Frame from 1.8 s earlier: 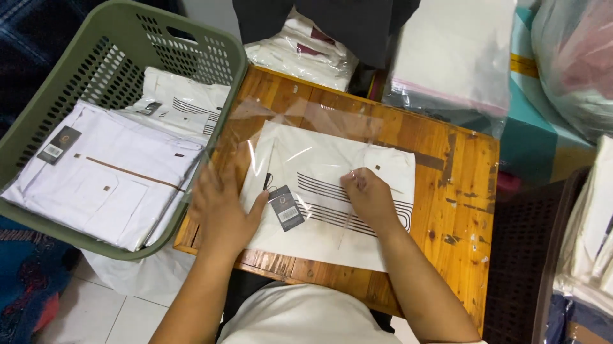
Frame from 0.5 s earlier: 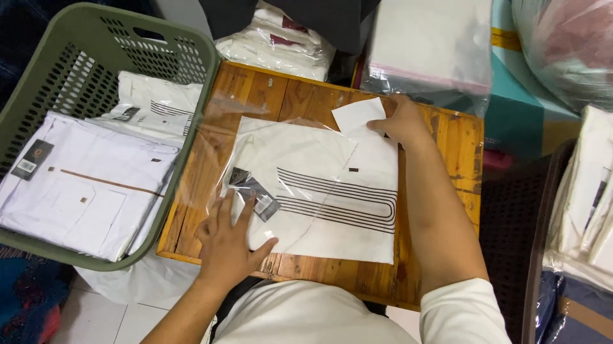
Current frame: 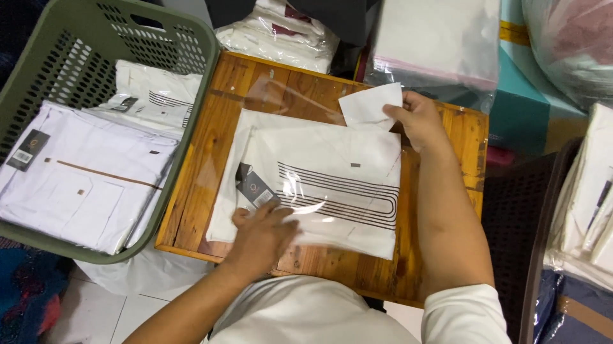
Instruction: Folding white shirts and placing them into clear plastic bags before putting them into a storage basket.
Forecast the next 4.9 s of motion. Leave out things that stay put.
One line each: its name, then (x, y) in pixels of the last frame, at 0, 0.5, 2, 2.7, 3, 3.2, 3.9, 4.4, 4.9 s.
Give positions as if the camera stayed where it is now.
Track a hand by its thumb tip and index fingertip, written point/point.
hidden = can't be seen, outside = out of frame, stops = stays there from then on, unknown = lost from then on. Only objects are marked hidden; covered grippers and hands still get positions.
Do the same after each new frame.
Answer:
white shirt with dark stripes: (311, 183) (314, 184) (330, 193) (324, 195) stops
clear plastic bag: (283, 158) (275, 160) (324, 119) (323, 121) (316, 114) (316, 110) (308, 101) (310, 91) (328, 86)
black barcode hang tag: (257, 191) (253, 182) (327, 135) stops
left hand: (293, 235)/(298, 224) (273, 204)/(267, 185) (282, 136)/(308, 124) (301, 158)/(308, 137) (295, 147)/(304, 136) (289, 139)/(303, 130) (294, 153)/(303, 153) (273, 124)/(275, 118) (276, 101)/(277, 100)
right hand: (379, 109)/(386, 100) (391, 148)/(390, 125) (355, 239)/(384, 245) (336, 246)/(356, 210) (400, 166)/(429, 149) (387, 156)/(393, 122) (381, 126)/(383, 125) (392, 106)/(392, 102) (397, 89)/(398, 85)

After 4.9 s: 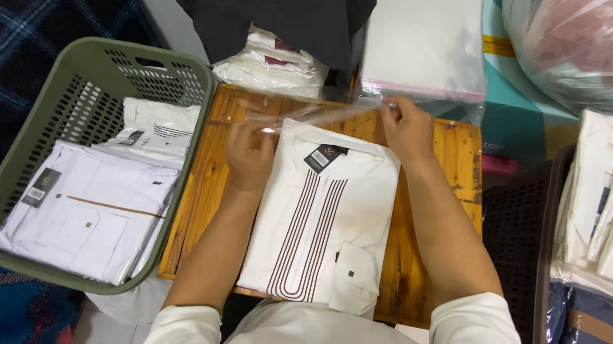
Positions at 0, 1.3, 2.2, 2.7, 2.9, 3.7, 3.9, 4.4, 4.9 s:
white shirt with dark stripes: (321, 216) (318, 210) (307, 220) (306, 234) (307, 235) (305, 229) (305, 228) (306, 225) (311, 221)
clear plastic bag: (316, 113) (320, 110) (323, 113) (318, 115) (309, 117) (312, 125) (308, 127) (305, 122) (301, 120)
left hand: (267, 130)/(268, 130) (286, 125)/(284, 126) (294, 128)/(287, 129) (285, 145)/(285, 143) (288, 138)/(293, 135) (287, 158)/(298, 151) (288, 157)/(301, 152) (293, 168)/(294, 163) (301, 167)/(305, 144)
right hand: (383, 110)/(384, 107) (369, 152)/(389, 151) (324, 152)/(332, 149) (321, 174)/(330, 151) (321, 176)/(332, 152) (314, 156)/(330, 149) (318, 151)/(329, 156) (316, 151)/(328, 147) (348, 150)/(364, 147)

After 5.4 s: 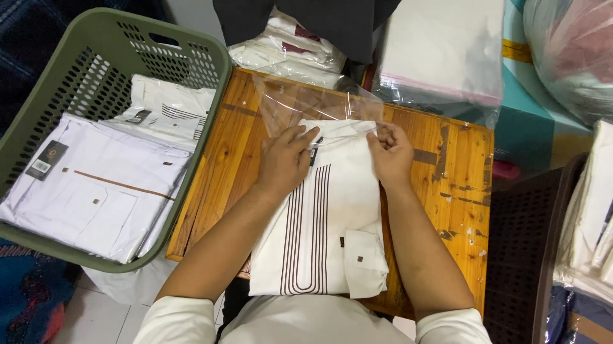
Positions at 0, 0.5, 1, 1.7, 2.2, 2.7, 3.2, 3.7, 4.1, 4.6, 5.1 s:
clear plastic bag: (318, 107) (322, 105) (322, 103) (325, 103) (328, 94) (323, 93) (319, 97) (315, 98) (312, 100) (315, 104) (314, 109)
left hand: (304, 149)/(319, 131) (274, 143)/(276, 137) (278, 139)/(280, 136) (293, 125)/(283, 126) (291, 135)/(275, 121) (267, 124)/(265, 120) (277, 146)/(263, 119) (264, 130)/(259, 125) (262, 133)/(250, 125) (260, 143)/(264, 130) (263, 148)/(265, 133)
right hand: (371, 135)/(379, 123) (372, 144)/(373, 144) (373, 143)/(371, 129) (366, 128)/(380, 131) (362, 134)/(369, 129) (366, 128)/(378, 122) (357, 135)/(375, 114) (352, 142)/(378, 98) (346, 151)/(372, 98) (355, 137)/(376, 103) (355, 131)/(380, 101)

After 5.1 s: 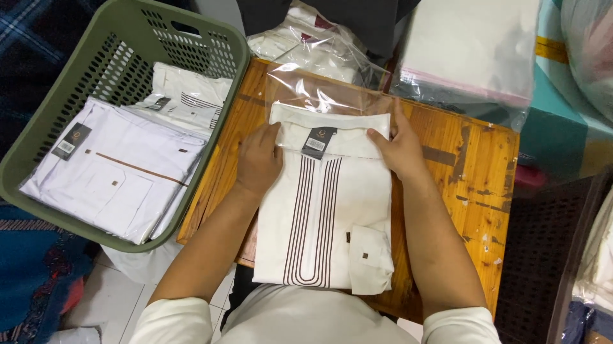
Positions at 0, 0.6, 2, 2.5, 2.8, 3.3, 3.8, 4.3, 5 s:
white shirt with dark stripes: (326, 199) (325, 197) (330, 199) (326, 203) (326, 208) (325, 207) (327, 208) (330, 207) (340, 208)
clear plastic bag: (329, 103) (328, 104) (339, 114) (334, 129) (331, 136) (332, 140) (331, 161) (334, 176) (345, 193)
black barcode hang tag: (317, 142) (316, 142) (326, 147) (319, 148) (320, 151) (319, 150) (321, 152) (325, 153) (340, 156)
left hand: (276, 140)/(279, 125) (261, 154)/(265, 140) (272, 160)/(283, 138) (285, 161)/(289, 149) (275, 182)/(288, 165) (272, 177)/(276, 178) (272, 214)/(279, 208) (267, 230)/(276, 220) (273, 242)/(283, 226)
right hand: (370, 128)/(399, 97) (362, 130)/(394, 97) (381, 148)/(377, 143) (372, 159)/(376, 149) (377, 177)/(378, 164) (375, 189)/(381, 174) (381, 218)/(386, 201) (382, 246)/(386, 225) (382, 278)/(390, 251)

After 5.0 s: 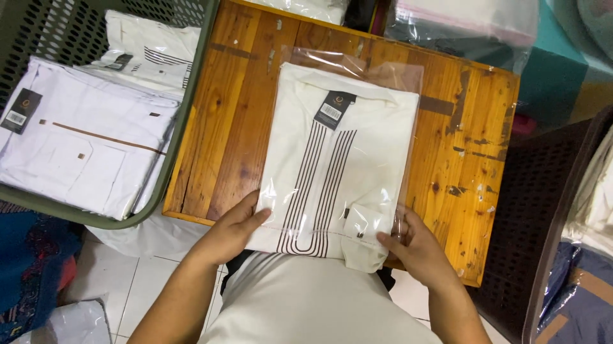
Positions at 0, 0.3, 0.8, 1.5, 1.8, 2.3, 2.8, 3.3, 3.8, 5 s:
white shirt with dark stripes: (335, 167) (338, 167) (348, 142) (342, 126) (341, 126) (304, 135) (296, 160) (296, 157) (305, 155) (308, 157)
clear plastic bag: (340, 151) (341, 164) (348, 139) (344, 123) (341, 123) (304, 135) (295, 160) (294, 158) (303, 158) (305, 157)
black barcode hang tag: (332, 110) (337, 112) (350, 83) (345, 68) (342, 77) hidden hidden hidden hidden hidden
left hand: (267, 207)/(276, 190) (268, 225)/(273, 203) (275, 186)/(275, 167) (283, 204)/(277, 161) (281, 157)/(268, 125) outside (372, 136)/(376, 127) (367, 140)/(372, 133) (232, 122)/(221, 102) (200, 113)/(197, 102)
right hand: (380, 234)/(387, 207) (382, 249)/(387, 223) (387, 211)/(401, 192) (377, 219)/(399, 184) (394, 196)/(417, 171) (441, 147)/(431, 132) (413, 153)/(419, 152) (390, 139)/(390, 136) (387, 130)/(388, 129) (388, 123)/(388, 115)

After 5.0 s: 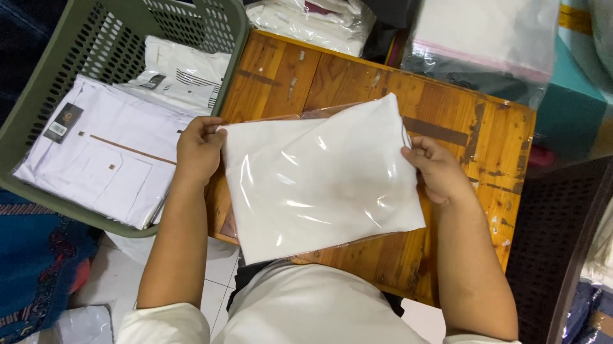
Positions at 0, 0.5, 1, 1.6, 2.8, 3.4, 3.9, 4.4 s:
white shirt with dark stripes: (321, 179) (338, 174) (376, 172) (479, 155) (381, 166) (365, 164) (371, 166) (369, 169)
clear plastic bag: (318, 179) (327, 177) (327, 178) (305, 176) (317, 196) stops
black barcode hang tag: hidden hidden hidden hidden (469, 175) (437, 173) (430, 173) (425, 182)
left hand: (222, 132)/(220, 122) (230, 132)/(230, 118) (297, 173)/(288, 139) (304, 173)/(291, 128) (318, 147)/(313, 137) (316, 201)/(318, 167) (402, 166)/(390, 151) (416, 143)/(407, 122)
right hand: (400, 150)/(401, 143) (421, 148)/(424, 139) (449, 162)/(469, 146) (572, 153)/(595, 135) (291, 208)/(292, 164) (443, 176)/(463, 169) (421, 176)/(434, 177) (423, 187)/(427, 168)

